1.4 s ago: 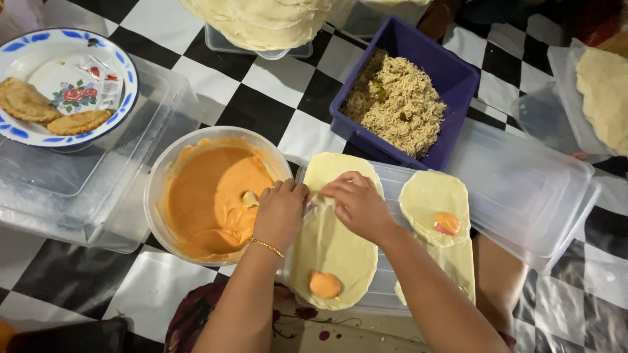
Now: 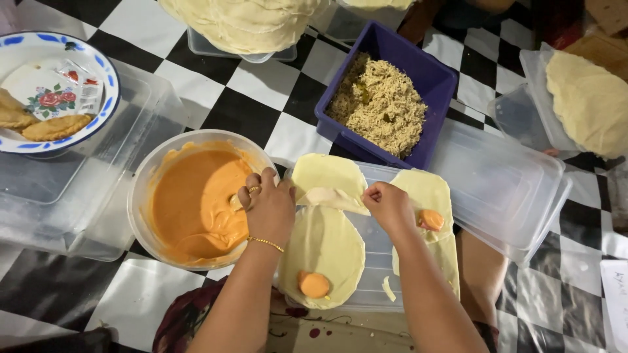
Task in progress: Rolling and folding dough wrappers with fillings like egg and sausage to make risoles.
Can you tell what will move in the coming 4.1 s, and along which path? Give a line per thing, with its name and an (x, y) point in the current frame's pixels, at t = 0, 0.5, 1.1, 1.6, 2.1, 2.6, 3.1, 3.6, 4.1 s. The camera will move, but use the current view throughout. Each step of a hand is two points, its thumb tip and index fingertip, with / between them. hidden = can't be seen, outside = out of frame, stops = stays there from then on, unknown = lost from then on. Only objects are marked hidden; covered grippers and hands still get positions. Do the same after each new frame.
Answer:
pale yellow dough wrapper with filling: (329, 183) (325, 184) (314, 182) (316, 185) (326, 191) (329, 192) (328, 189) stops
left hand: (292, 191)/(287, 187) (295, 183)/(289, 183) (293, 190)/(290, 175) (292, 187)/(287, 174) (299, 192)/(298, 178) (311, 198)/(306, 177) (328, 209)/(329, 190) (323, 210)/(321, 207) (324, 219)/(325, 197)
right hand: (366, 199)/(367, 199) (356, 186)/(361, 178) (321, 164)/(312, 153) (304, 170)/(296, 169) (308, 181)/(306, 175) (318, 173)/(314, 169) (336, 174)/(335, 169) (338, 174)/(342, 174) (344, 193)/(343, 188)

